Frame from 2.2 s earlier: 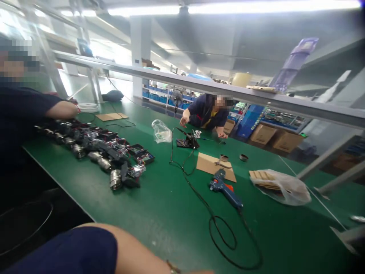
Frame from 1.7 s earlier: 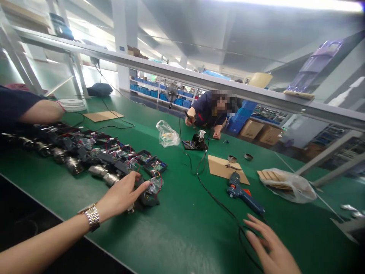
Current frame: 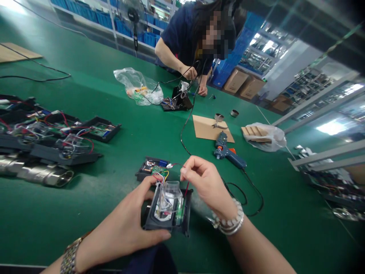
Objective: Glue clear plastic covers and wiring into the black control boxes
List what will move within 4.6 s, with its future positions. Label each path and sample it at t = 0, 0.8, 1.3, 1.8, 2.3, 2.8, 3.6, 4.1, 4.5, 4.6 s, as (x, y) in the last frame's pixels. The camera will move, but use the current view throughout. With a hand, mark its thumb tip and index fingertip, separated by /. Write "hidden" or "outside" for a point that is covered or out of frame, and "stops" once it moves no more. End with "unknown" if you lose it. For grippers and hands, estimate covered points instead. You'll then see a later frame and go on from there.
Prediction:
black control box with metal valve: (169, 211) (172, 206) (172, 207) (173, 211) (168, 217) (169, 215) (168, 219) (168, 216) (168, 207) (169, 204)
clear plastic cover: (168, 200) (171, 193) (173, 180) (170, 184) (173, 185) (170, 183) (169, 194) (169, 188) (172, 186) (173, 181)
left hand: (166, 231)/(161, 181) (167, 214)/(161, 183) (162, 210)/(166, 182) (160, 202)/(165, 197) (167, 188)/(170, 199) (164, 217)/(173, 189) (162, 207)/(167, 196) (163, 208)/(167, 191) (170, 204)/(167, 184) (171, 199)/(170, 181)
right hand: (180, 167)/(185, 176) (164, 177)/(172, 184) (163, 166)/(177, 177) (167, 171)/(177, 181) (172, 175)/(177, 185) (175, 207)/(168, 187) (170, 199)/(167, 193) (172, 205)/(170, 194) (174, 192)/(168, 183) (175, 190)/(169, 181)

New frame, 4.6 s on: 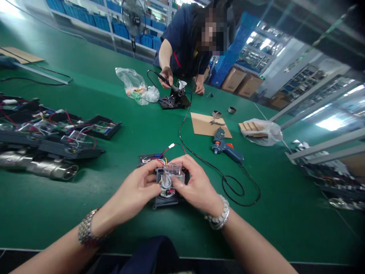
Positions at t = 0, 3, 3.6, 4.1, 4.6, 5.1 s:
black control box with metal valve: (168, 190) (169, 176) (166, 176) (168, 176) (173, 179) (171, 179)
clear plastic cover: (173, 174) (170, 167) stops
blue hot glue gun: (224, 145) hidden hidden hidden (214, 139) (205, 138)
left hand: (170, 185)/(169, 171) (174, 165)/(170, 166) (176, 174)/(166, 168) (175, 165)/(170, 167) (177, 168)/(172, 165) (177, 167)/(174, 165)

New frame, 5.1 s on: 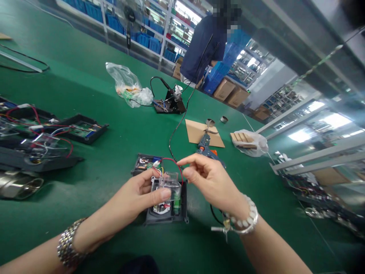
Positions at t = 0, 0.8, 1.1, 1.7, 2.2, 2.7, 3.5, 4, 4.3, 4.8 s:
black control box with metal valve: (167, 203) (161, 207) (160, 207) (164, 207) (166, 206) (167, 204) (169, 200) (167, 199) (167, 202) (166, 205)
clear plastic cover: (168, 187) (160, 201) (160, 202) (164, 203) (165, 204) (165, 202) (168, 194) (168, 189) (168, 192) (168, 197)
left hand: (174, 188)/(169, 182) (160, 229)/(166, 189) (163, 227)/(163, 188) (168, 218)/(160, 186) (164, 217)/(158, 185) (167, 217)/(160, 185) (175, 201)/(161, 180) (159, 194)/(161, 175) (164, 198)/(161, 176) (161, 207)/(162, 182)
right hand: (182, 166)/(181, 164) (164, 215)/(164, 212) (164, 216)/(162, 213) (171, 182)/(162, 182) (162, 177)/(160, 181) (166, 171)/(163, 177) (176, 207)/(172, 179) (174, 195)/(171, 175) (173, 193)/(173, 178) (173, 193)/(173, 189)

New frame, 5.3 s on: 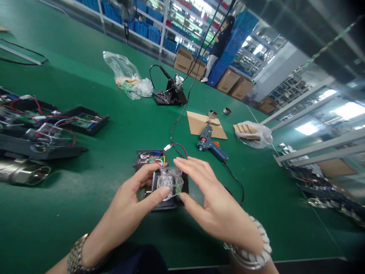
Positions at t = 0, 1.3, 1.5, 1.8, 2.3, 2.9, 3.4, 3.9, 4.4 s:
black control box with metal valve: (169, 190) (165, 196) (166, 194) (169, 190) (171, 193) (175, 194) (175, 194) (173, 197) (166, 199)
clear plastic cover: (169, 183) (167, 190) (171, 182) (172, 170) (176, 170) (176, 170) (173, 180) (169, 189) (163, 201)
left hand: (166, 186)/(163, 169) (167, 218)/(162, 175) (167, 206)/(163, 169) (164, 178)/(163, 171) (166, 176)/(164, 172) (173, 176)/(165, 172) (170, 174)/(164, 174) (170, 201)/(166, 171) (162, 214)/(152, 174)
right hand: (180, 193)/(171, 165) (172, 195)/(172, 187) (175, 172)/(174, 173) (173, 154)/(176, 164) (175, 156)/(176, 164) (178, 156)/(178, 165) (181, 180)/(180, 173) (178, 184)/(179, 178) (167, 213)/(170, 203)

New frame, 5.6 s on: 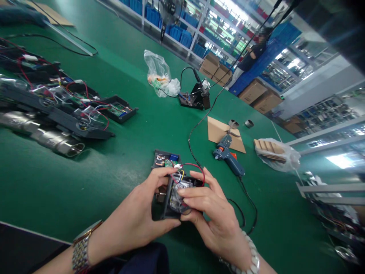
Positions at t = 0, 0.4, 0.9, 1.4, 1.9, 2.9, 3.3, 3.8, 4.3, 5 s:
black control box with metal valve: (181, 199) (183, 199) (184, 202) (185, 201) (185, 204) (191, 197) (193, 198) (190, 199) (191, 202) (193, 197)
black lid with circuit board: (166, 161) (166, 161) (166, 161) (166, 161) (166, 161) (191, 163) (184, 163) stops
clear plastic cover: (182, 196) (183, 196) (182, 200) (183, 198) (183, 202) (189, 192) (194, 195) (193, 199) (201, 190) (201, 179)
left hand: (176, 218)/(176, 174) (187, 215)/(180, 178) (183, 213)/(179, 183) (184, 214)/(180, 182) (186, 217)/(182, 182) (193, 213)/(190, 176) (198, 218)/(189, 179) (194, 224)/(189, 179) (189, 195)/(193, 180) (197, 180)/(189, 175)
right hand: (184, 211)/(184, 209) (202, 211)/(188, 203) (191, 172)/(182, 175) (192, 175)/(185, 177) (196, 178)/(188, 181) (217, 184)/(211, 177) (189, 207)/(195, 192) (192, 212)/(196, 200) (208, 181)/(206, 184) (209, 172)/(204, 173)

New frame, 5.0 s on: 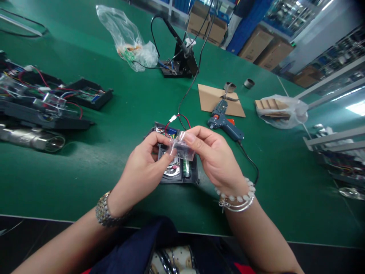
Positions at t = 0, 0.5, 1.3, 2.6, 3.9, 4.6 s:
black control box with metal valve: (179, 167) (176, 166) (171, 166) (173, 171) (169, 173) (165, 175)
black lid with circuit board: (163, 133) (163, 133) (163, 133) (163, 133) (154, 132) (144, 137)
clear plastic cover: (182, 147) (181, 150) (181, 149) (175, 159) (169, 173) (168, 172)
left hand: (180, 150)/(172, 147) (179, 151)/(171, 148) (170, 161)/(171, 148) (175, 185)/(175, 148) (178, 195)/(157, 150) (174, 199)/(156, 152)
right hand: (183, 136)/(183, 140) (182, 164)/(176, 137) (179, 156)/(177, 152) (183, 166)/(171, 154) (181, 182)/(170, 179) (179, 182)/(170, 179)

